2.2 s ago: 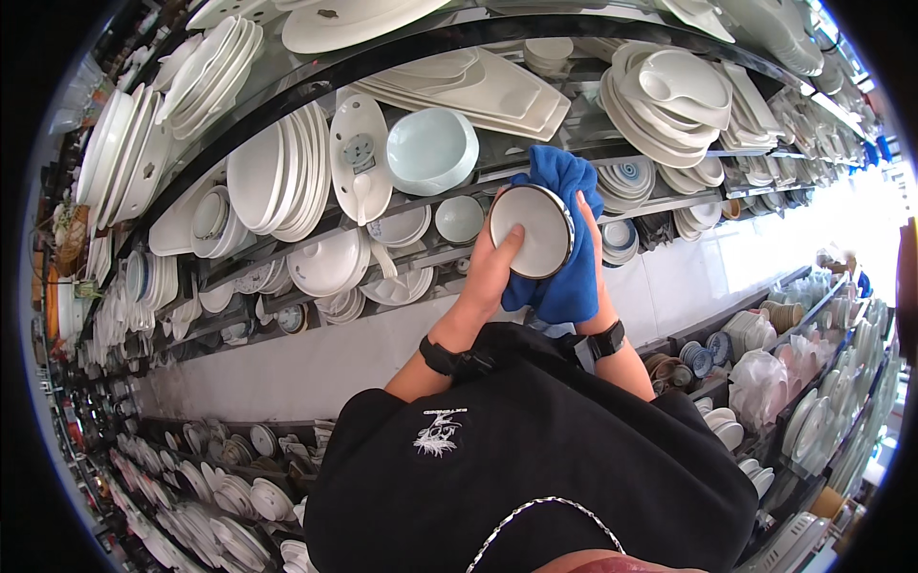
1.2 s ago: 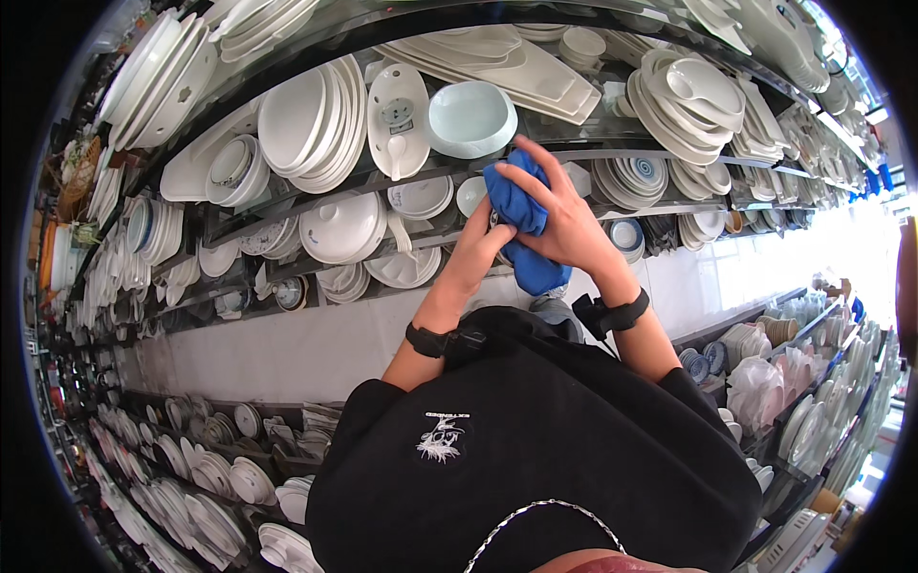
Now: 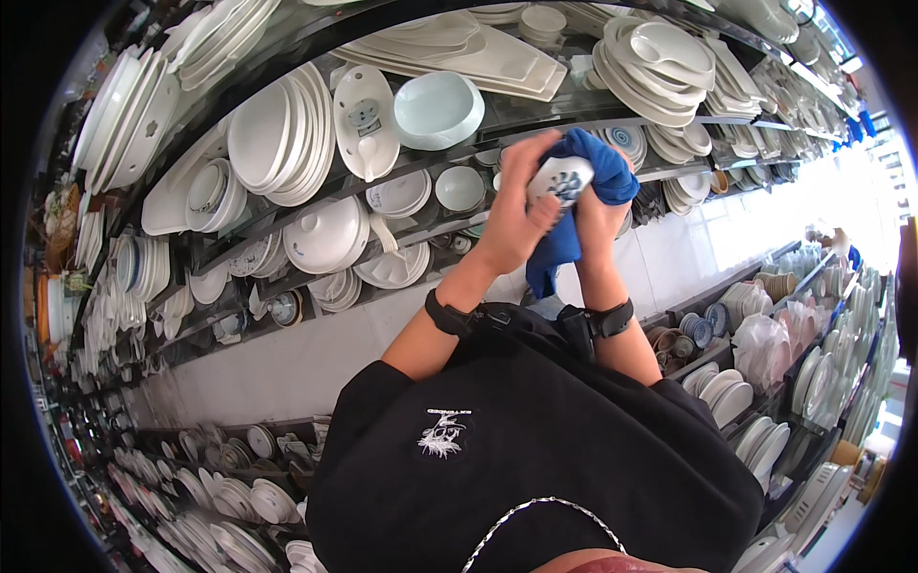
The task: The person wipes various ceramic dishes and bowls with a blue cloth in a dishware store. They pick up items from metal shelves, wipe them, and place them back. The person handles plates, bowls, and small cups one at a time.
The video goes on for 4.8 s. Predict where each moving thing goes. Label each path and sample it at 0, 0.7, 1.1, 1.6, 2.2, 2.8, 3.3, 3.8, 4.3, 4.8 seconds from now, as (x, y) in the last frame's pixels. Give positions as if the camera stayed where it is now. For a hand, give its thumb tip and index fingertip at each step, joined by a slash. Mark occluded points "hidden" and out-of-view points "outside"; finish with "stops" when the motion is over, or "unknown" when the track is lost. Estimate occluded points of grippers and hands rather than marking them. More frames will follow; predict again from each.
blue cloth: (595, 175) (598, 167) (588, 150) (584, 155) (542, 262) (554, 287) (555, 275) (548, 251) (576, 217) (568, 224)
small white bowl with blue floral pattern: (559, 183) (557, 187) (576, 193) (579, 198) (543, 178) (541, 205) (506, 212) (519, 194) (555, 179) (555, 160)
left hand: (556, 198)/(558, 143) (588, 215)/(552, 149) (613, 237)/(574, 155) (603, 238)/(584, 166) (572, 204)/(540, 148) (562, 237)/(551, 183) (473, 215)/(507, 214) (495, 201)/(513, 202) (539, 190)/(538, 198) (542, 171)/(540, 176)
right hand: (572, 173)/(588, 146) (560, 175)/(579, 147) (575, 185)/(577, 145) (589, 174)/(579, 153) (541, 198)/(551, 176) (540, 246)/(529, 218) (569, 249)/(544, 245) (559, 235)/(545, 233) (587, 202)/(577, 200) (577, 209)/(564, 206)

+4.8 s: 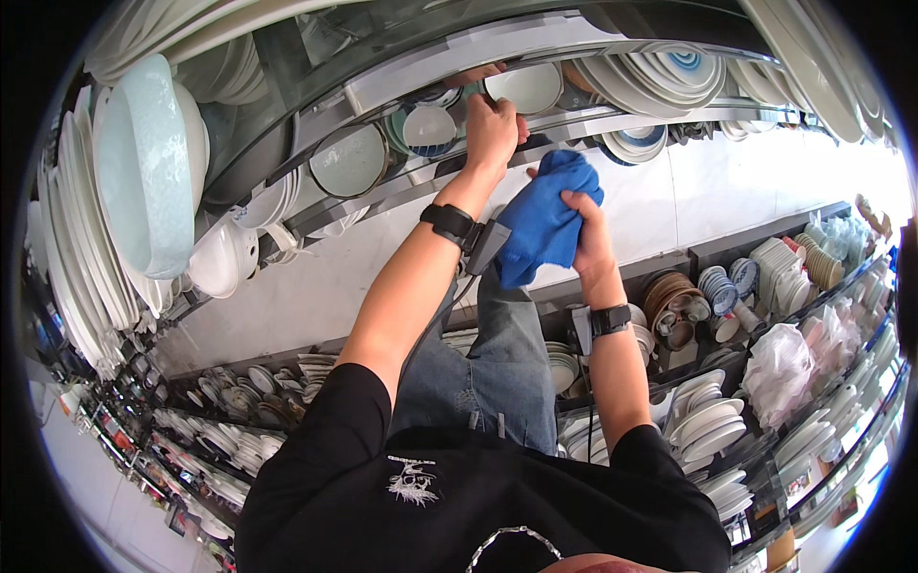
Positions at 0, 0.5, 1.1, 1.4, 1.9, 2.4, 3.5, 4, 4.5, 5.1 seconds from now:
blue cloth: (546, 218) (529, 249) (528, 246) (527, 244) (499, 252) (484, 314) (333, 485) (344, 545) outside outside
pale ribbed bowl with dark rim: (349, 159) (349, 159) (349, 159) (349, 159) (352, 159) (377, 236) (233, 562) outside outside (163, 524)
left hand: (505, 98)/(502, 105) (505, 89)/(514, 106) (509, 91)/(509, 99) (446, 157)/(457, 161) (369, 171)/(387, 167) (390, 257)/(403, 249) (291, 467)/(268, 454) (288, 512)/(239, 506) (253, 533)/(238, 511) (190, 488)/(180, 453)
right hand: (566, 194)/(545, 170) (542, 234)/(526, 211) (539, 225)/(524, 204) (542, 221)/(526, 200) (530, 227)/(501, 200) (496, 338)/(513, 254) (312, 460)/outside (352, 548)/outside unknown

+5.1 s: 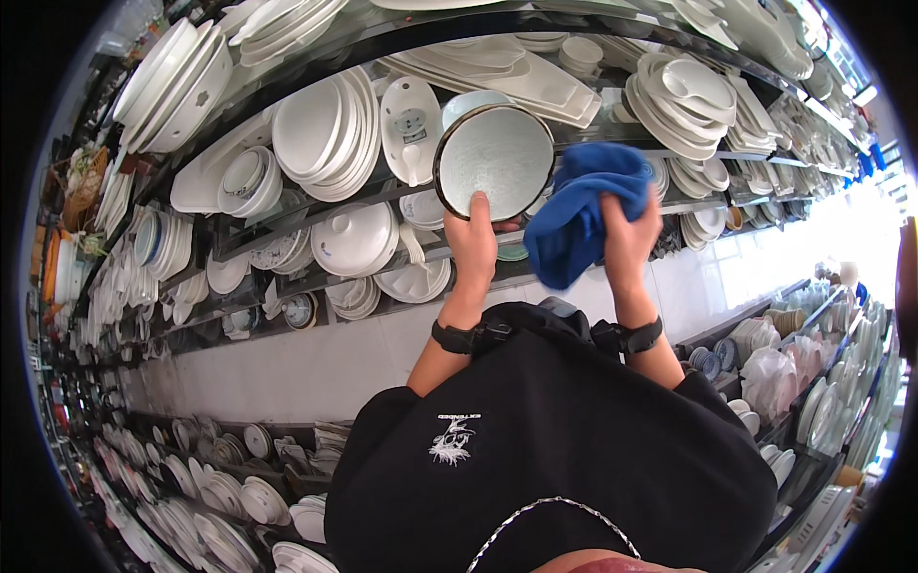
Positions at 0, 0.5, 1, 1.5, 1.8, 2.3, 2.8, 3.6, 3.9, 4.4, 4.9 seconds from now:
blue cloth: (581, 208) (519, 185) (529, 217) (538, 244) (546, 271) (544, 309) (533, 299) (539, 291) (543, 274) (581, 254) (583, 260)
pale ribbed bowl with dark rim: (493, 163) (493, 184) (505, 199) (531, 204) (532, 239) (504, 239) (495, 217) (492, 212) (492, 213) (497, 201) (497, 201)
left hand: (481, 193)/(487, 182) (496, 227)/(496, 212) (502, 242)/(497, 236) (524, 246)/(515, 232) (527, 275)/(532, 273) (496, 265)/(502, 267) (491, 240)/(498, 243) (490, 231)/(495, 234) (490, 229)/(495, 234) (492, 228)/(498, 246) (571, 246)/(570, 246)
right hand: (597, 191)/(610, 177) (505, 213)/(506, 177) (520, 236)/(511, 206) (540, 249)/(526, 224) (541, 274)/(529, 258) (544, 307)/(533, 296) (532, 296)/(525, 286) (538, 286)/(532, 280) (558, 267)/(544, 261) (601, 254)/(574, 247) (621, 257)/(585, 247)

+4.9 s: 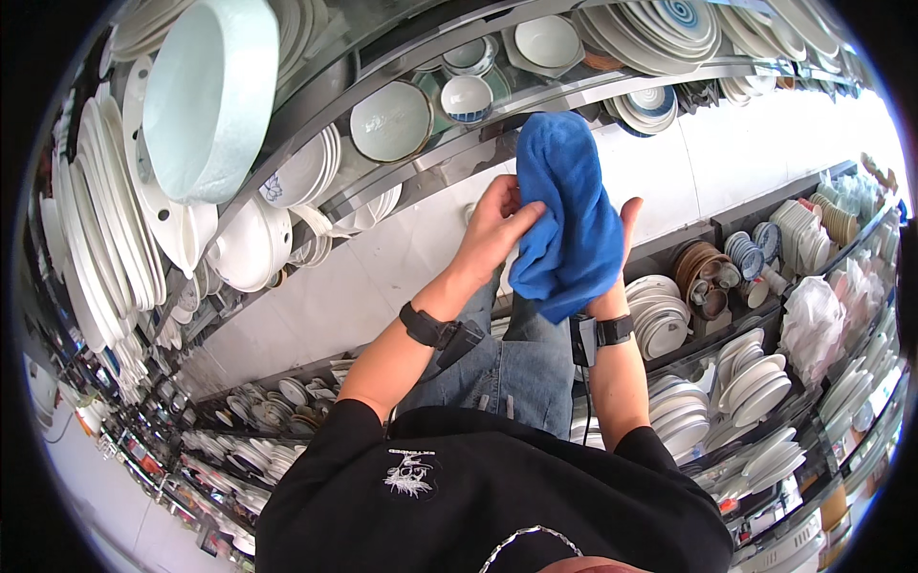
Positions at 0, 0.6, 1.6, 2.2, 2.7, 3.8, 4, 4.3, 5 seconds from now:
blue cloth: (565, 215) (641, 186) (694, 200) (721, 165) (731, 195) (721, 203) (720, 203) (715, 217) (695, 286)
small blue spiral dish: (681, 14) (681, 14) (681, 14) (681, 14) (681, 14) (668, 7) (698, 28) (740, 171) (693, 243)
left hand: (535, 200)/(538, 188) (635, 175)/(635, 156) (686, 120)/(656, 81) (709, 124)/(727, 146) (733, 152)/(722, 118) (683, 38)/outside (707, 65)/outside (739, 226)/(742, 126) (688, 312)/(763, 240)
right hand: (642, 204)/(570, 176) (669, 207)/(647, 187) (724, 208)/(687, 183) (710, 179)/(711, 158) (722, 194)/(724, 175) (730, 203)/(727, 185) (725, 207)/(720, 189) (706, 214)/(697, 196) (690, 278)/(673, 245)

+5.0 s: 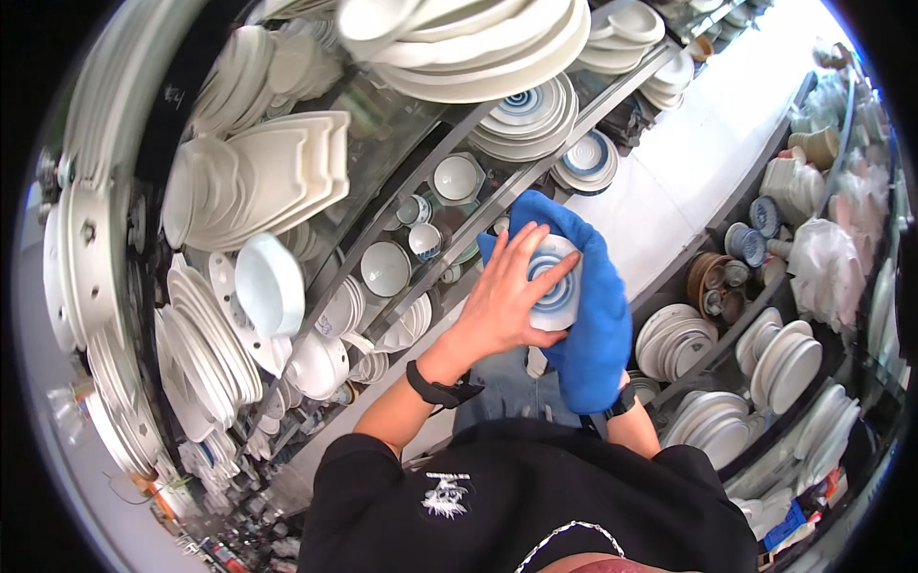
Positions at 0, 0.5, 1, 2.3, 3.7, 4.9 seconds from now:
blue cloth: (591, 308) (425, 386) (404, 390) (621, 230) (619, 240) (630, 200)
small blue spiral dish: (549, 282) (357, 377) (343, 386) (566, 298) (564, 246) (410, 158)
left hand: (556, 331)/(579, 256) (399, 422)/(282, 371) (328, 420)/(353, 390) (573, 309)/(564, 317) (562, 274)/(572, 286) (415, 175)/(441, 186)
right hand: (579, 304)/(562, 286) (415, 377)/(416, 302) (396, 366)/(389, 319) (628, 225)/(596, 157) (604, 193)/(576, 160) (650, 150)/(641, 129)

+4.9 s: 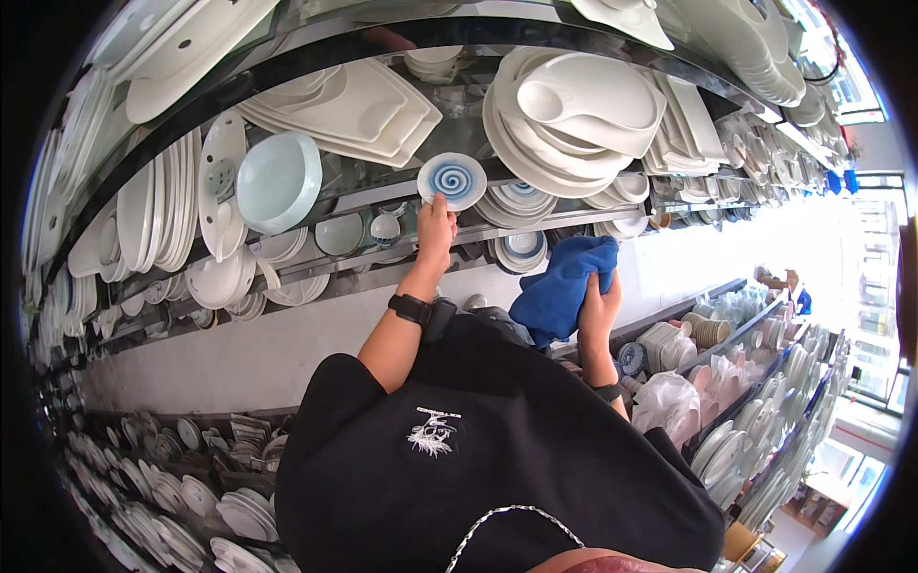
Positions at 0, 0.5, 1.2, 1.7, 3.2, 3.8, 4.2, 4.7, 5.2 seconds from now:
blue cloth: (562, 289) (563, 271) (593, 263) (638, 268) (636, 269) (627, 268) (605, 298) (608, 280) (604, 279)
small blue spiral dish: (452, 182) (449, 169) (444, 153) stops
larger blue spiral plate: (522, 191) (522, 191) (522, 191) hidden (524, 215) (530, 236) (583, 249) (593, 241) (557, 268)
left hand: (439, 192)/(450, 211) (439, 183)/(450, 204) (449, 186)/(455, 186) (508, 204)/(510, 211) (507, 222)/(510, 232) (499, 258)/(507, 260) (553, 276)/(546, 270) (576, 278)/(575, 268) (538, 303)/(532, 283)
right hand: (591, 270)/(592, 257) (591, 255)/(592, 245) (620, 246)/(618, 239) (661, 251)/(657, 246) (664, 260)/(656, 253) (653, 289)/(639, 278) (620, 268)/(597, 250) (639, 254)/(632, 231) (621, 263)/(620, 231)

